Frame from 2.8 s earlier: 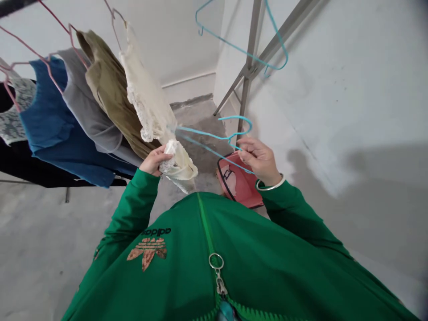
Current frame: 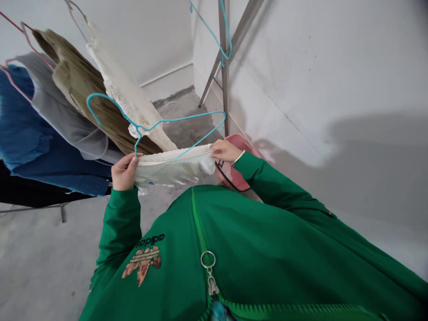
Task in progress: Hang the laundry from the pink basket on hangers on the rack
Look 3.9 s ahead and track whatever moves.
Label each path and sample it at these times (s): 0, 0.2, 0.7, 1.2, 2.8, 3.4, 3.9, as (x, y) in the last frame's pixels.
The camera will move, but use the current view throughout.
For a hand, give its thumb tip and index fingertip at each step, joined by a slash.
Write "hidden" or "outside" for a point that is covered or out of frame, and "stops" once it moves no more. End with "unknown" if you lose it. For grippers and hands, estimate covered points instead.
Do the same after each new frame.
light blue wire hanger: (148, 143) (157, 148) (165, 146) (172, 143) (198, 143) (200, 66) outside
small white garment: (175, 168) (174, 165) (178, 164) (183, 161) (191, 166) (230, 143) (150, 83)
left hand: (137, 157)/(139, 155) (141, 160)/(142, 159) (139, 157)/(141, 156) (148, 156)/(145, 147) (155, 155)/(154, 156) (161, 163)/(165, 162) (153, 180)/(158, 182)
right hand: (210, 156)/(209, 155) (212, 151)/(212, 152) (212, 146)/(206, 131) (209, 137)/(204, 138) (230, 150)/(233, 152) (245, 111)/(245, 121) (144, 40)/(165, 61)

